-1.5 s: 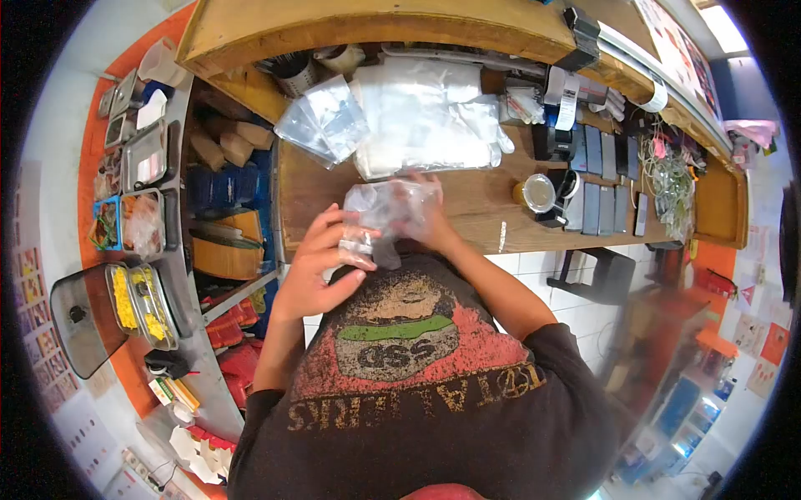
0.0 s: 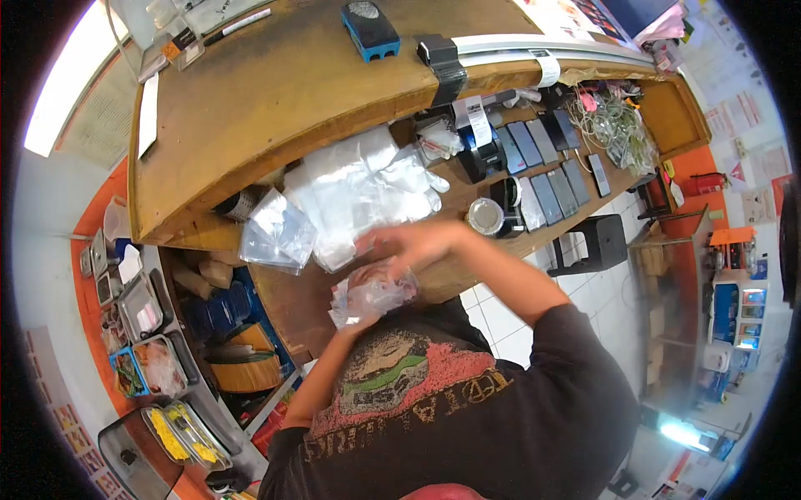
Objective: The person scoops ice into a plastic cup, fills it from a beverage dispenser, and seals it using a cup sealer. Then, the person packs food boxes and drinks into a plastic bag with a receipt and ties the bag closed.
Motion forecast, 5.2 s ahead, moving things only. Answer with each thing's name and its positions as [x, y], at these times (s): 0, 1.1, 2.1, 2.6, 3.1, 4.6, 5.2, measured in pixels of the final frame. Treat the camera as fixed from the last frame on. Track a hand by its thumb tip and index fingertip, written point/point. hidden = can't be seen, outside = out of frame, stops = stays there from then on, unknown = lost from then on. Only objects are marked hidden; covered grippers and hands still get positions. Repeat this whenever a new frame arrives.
crumpled clear plastic bag: [372, 295] [378, 287] [437, 285] [447, 268] [450, 262] [447, 270] [448, 274]
left hand: [391, 292]/[389, 262] [396, 287]/[400, 262] [441, 271]/[434, 259] [443, 259]/[435, 251] [438, 277]/[437, 267] [431, 264]/[430, 264] [435, 267]/[433, 266]
right hand: [390, 266]/[363, 241] [461, 131]/[459, 132] [435, 256]/[427, 246] [441, 273]/[432, 262] [424, 258]/[420, 250] [444, 261]/[441, 246] [446, 261]/[440, 245]

